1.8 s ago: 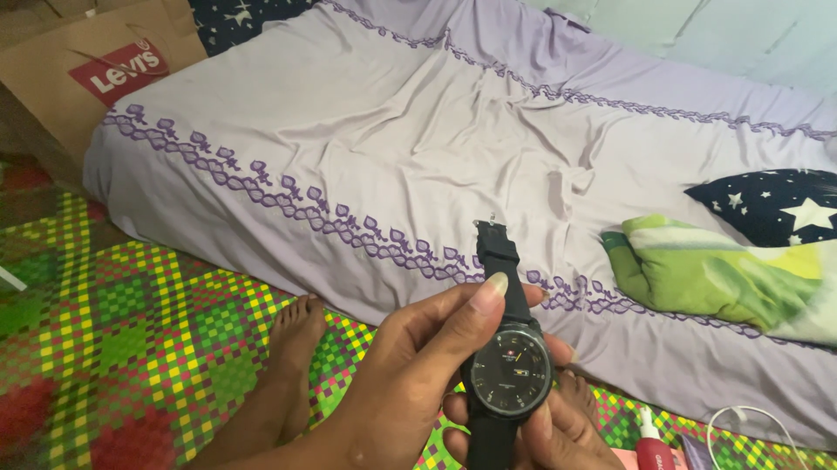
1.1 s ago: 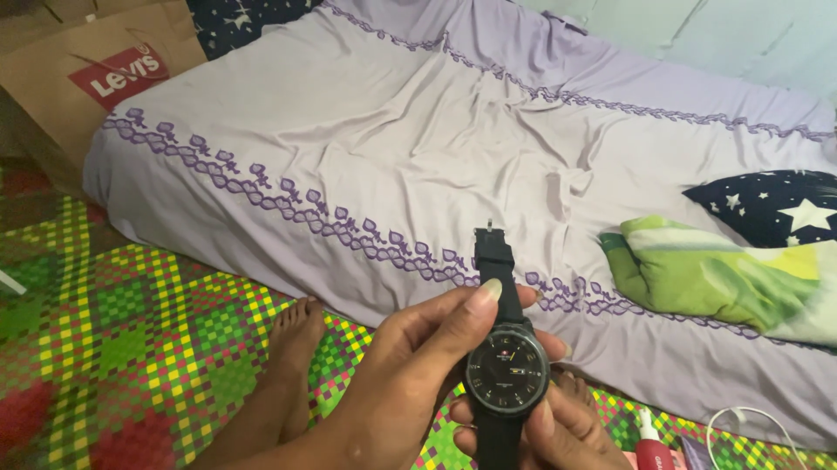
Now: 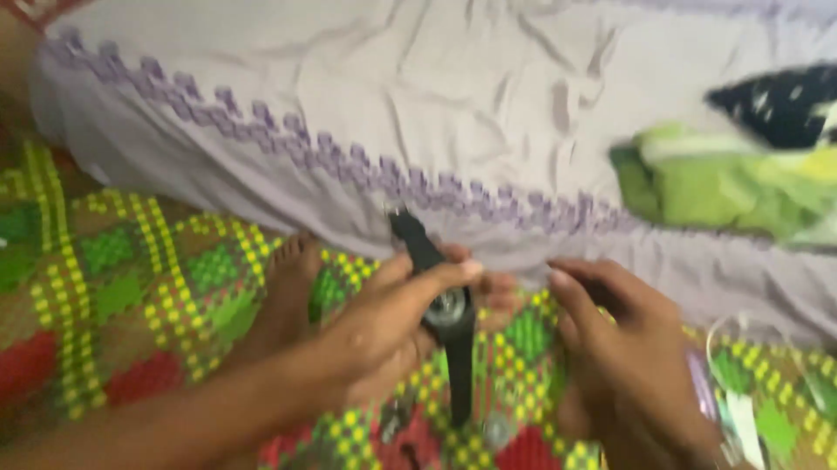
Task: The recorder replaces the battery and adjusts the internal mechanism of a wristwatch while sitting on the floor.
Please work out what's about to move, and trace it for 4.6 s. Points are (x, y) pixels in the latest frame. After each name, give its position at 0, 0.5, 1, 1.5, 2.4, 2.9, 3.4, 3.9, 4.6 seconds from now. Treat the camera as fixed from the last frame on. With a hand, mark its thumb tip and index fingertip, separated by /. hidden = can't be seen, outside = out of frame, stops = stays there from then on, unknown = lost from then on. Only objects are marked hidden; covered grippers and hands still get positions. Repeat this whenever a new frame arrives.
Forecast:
black wristwatch: (445, 307) (429, 299) (422, 293) (418, 288) (423, 296) (444, 334) (470, 356) (472, 356) (474, 362)
white plastic spacer ring: hidden hidden hidden hidden (510, 405) (501, 328) (469, 354) (470, 356) (473, 362)
left hand: (464, 265)/(468, 259) (444, 297)/(460, 275) (435, 281)/(454, 260) (434, 281)/(451, 250) (428, 272)/(450, 258) (428, 260)/(481, 291) (445, 266)/(515, 301) (448, 271)/(517, 307) (451, 274)/(517, 310)
right hand: (556, 284)/(554, 268) (499, 406)/(493, 401) (473, 443)/(474, 427) (499, 406)/(500, 388) (516, 415)/(511, 373) (513, 357)/(525, 304) (481, 378)/(480, 329) (489, 388)/(479, 344) (488, 388)/(481, 352)

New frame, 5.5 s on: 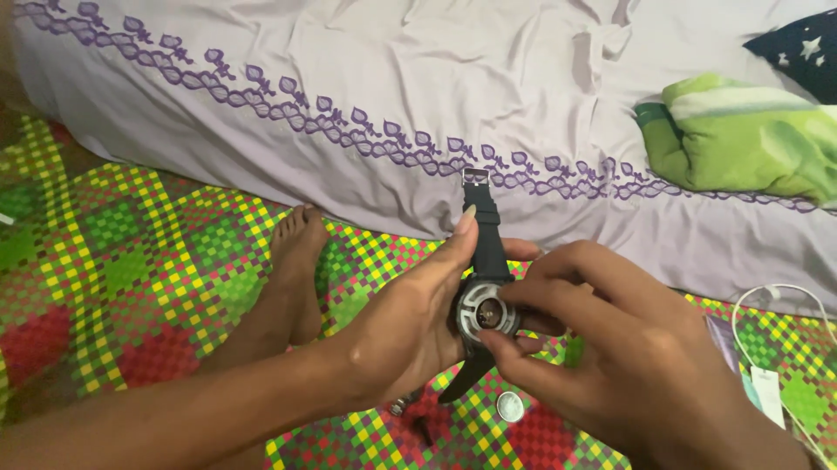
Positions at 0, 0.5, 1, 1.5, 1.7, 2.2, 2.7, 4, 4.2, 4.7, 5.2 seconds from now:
white plastic spacer ring: (488, 312) (487, 308) (486, 312) (486, 307) (489, 309) (490, 317) (487, 314) (490, 319) (494, 316) (577, 296) (539, 321)
left hand: (458, 220)/(536, 257) (453, 221)/(531, 252) (456, 220)/(528, 255) (453, 221)/(525, 251) (461, 227)/(530, 256) (484, 245)/(515, 271) (468, 236)/(503, 272) (470, 232)/(513, 272) (473, 231)/(512, 268) (467, 212)/(548, 260) (470, 219)/(547, 256)
right hand: (499, 339)/(516, 292) (498, 338)/(516, 302) (509, 321)/(528, 301) (495, 334)/(505, 294) (496, 335)/(511, 295) (489, 341)/(516, 299) (488, 342)/(509, 306) (496, 350)/(511, 315) (507, 352)/(521, 308) (582, 342)/(600, 293) (564, 379)/(573, 314)

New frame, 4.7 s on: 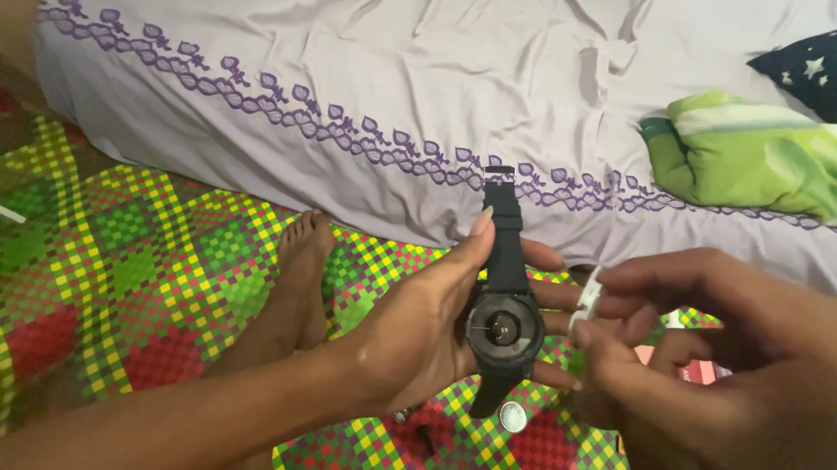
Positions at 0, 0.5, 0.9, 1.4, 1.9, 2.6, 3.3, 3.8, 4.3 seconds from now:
black wristwatch: (504, 328) (507, 327) (507, 322) (507, 321) (503, 319) (495, 306) (530, 289) (525, 283) (549, 267)
white plastic spacer ring: (586, 302) (546, 326) (513, 320) (508, 321) (502, 319) (495, 305) (530, 288) (525, 283) (548, 264)
left hand: (479, 216)/(558, 265) (482, 223)/(556, 261) (474, 217)/(548, 246) (476, 219)/(547, 247) (470, 220)/(541, 250) (501, 244)/(534, 240) (524, 285)/(519, 295) (522, 289)/(521, 283) (513, 262)/(527, 246)
right hand: (590, 347)/(608, 299) (571, 384)/(580, 319) (524, 352)/(536, 307) (512, 363)/(515, 317) (512, 347)/(509, 302) (552, 313)/(546, 297) (545, 310)/(531, 286) (562, 289)/(537, 279) (563, 278)/(564, 259)

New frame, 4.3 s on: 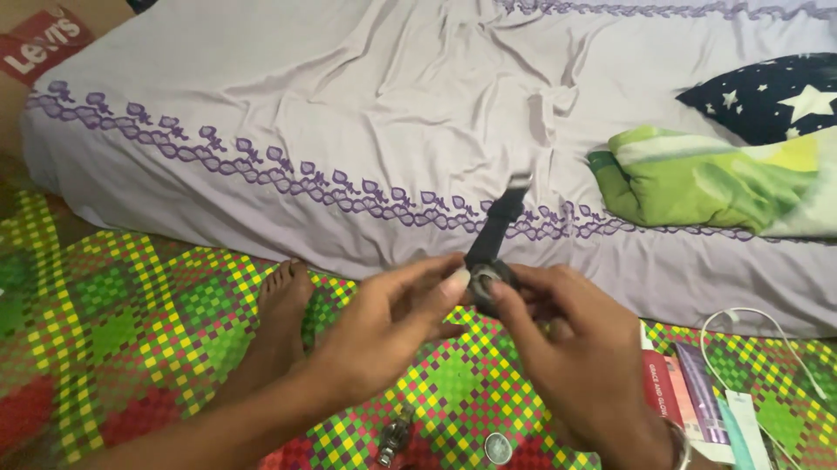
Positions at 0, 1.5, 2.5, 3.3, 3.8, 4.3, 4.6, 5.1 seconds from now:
black wristwatch: (489, 286) (485, 346) stops
left hand: (452, 283)/(469, 269) (457, 286)/(491, 350) stops
right hand: (503, 295)/(505, 279) (481, 398)/(520, 311) (477, 396)/(517, 311) stops

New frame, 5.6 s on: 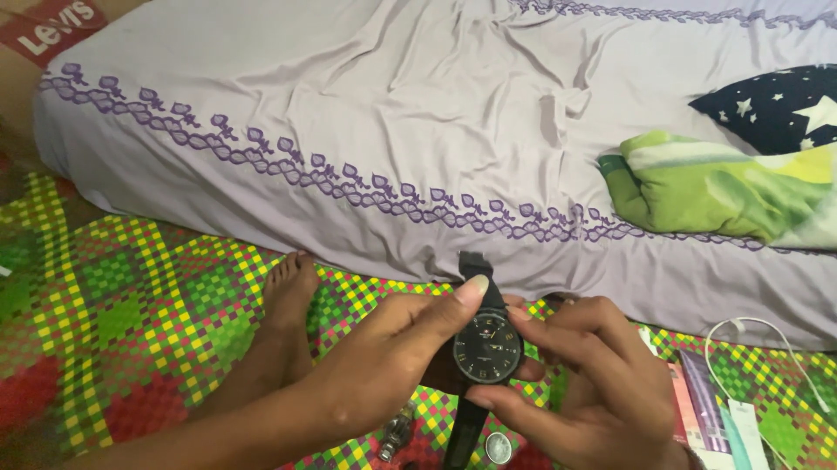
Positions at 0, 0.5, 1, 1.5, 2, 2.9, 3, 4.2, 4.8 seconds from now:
black wristwatch: (487, 349) (476, 340) (465, 325) (467, 314) (472, 331) (440, 283) (430, 272) (416, 283) (439, 283)
white plastic spacer ring: hidden hidden hidden (467, 314) (470, 332) (440, 283) (430, 272) (418, 283) (439, 283)
round metal watch back cover: (497, 448) (497, 448) (497, 448) (497, 448) (497, 448) (497, 448) (497, 448) (484, 431) (523, 337)
left hand: (468, 289)/(523, 327) (459, 287)/(500, 284) (447, 269)/(476, 275) (427, 262)/(483, 253) (441, 265)/(510, 266) (453, 274)/(472, 236) (441, 261)/(460, 235) (425, 264)/(436, 254) (436, 232)/(460, 266)
right hand: (477, 398)/(521, 318) (473, 393)/(512, 307) (468, 364)/(480, 324) (456, 370)/(478, 316) (487, 381)/(520, 305) (531, 309)/(525, 299) (513, 341)/(516, 324) (488, 433)/(475, 397) (504, 273)/(508, 259)

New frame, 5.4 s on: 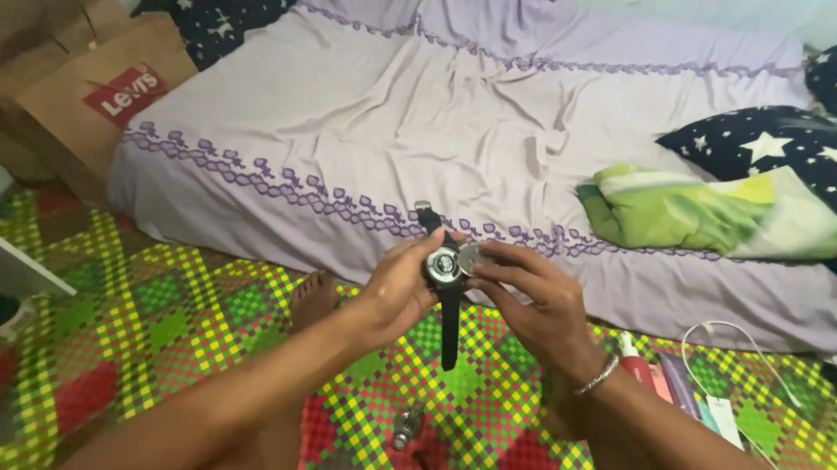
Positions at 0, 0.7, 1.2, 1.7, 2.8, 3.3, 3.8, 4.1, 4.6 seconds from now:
black wristwatch: (445, 266) (456, 263) (449, 280) (427, 288) (424, 282) (429, 287) (423, 282) (431, 284) (443, 290)
white plastic spacer ring: (445, 266) (450, 263) (449, 280) (427, 288) (424, 282) (429, 287) (423, 282) (431, 284) (443, 290)
round metal watch back cover: (471, 258) (460, 250) (466, 274) (501, 409) (484, 418) (484, 418) (484, 418) (484, 411) (475, 278)
left hand: (434, 228)/(461, 239) (439, 231)/(473, 231) (441, 245)/(473, 256) (434, 281)/(444, 285) (428, 274)/(442, 279) (437, 283)/(448, 283) (428, 275)/(438, 276) (427, 269)/(444, 272) (426, 255)/(465, 270)
right hand: (478, 287)/(479, 266) (471, 279)/(473, 255) (492, 272)/(486, 250) (503, 395)/(496, 392) (477, 421)/(472, 409) (440, 433)/(398, 396) (486, 409)/(495, 341) (481, 377)/(535, 302) (494, 274)/(489, 260)

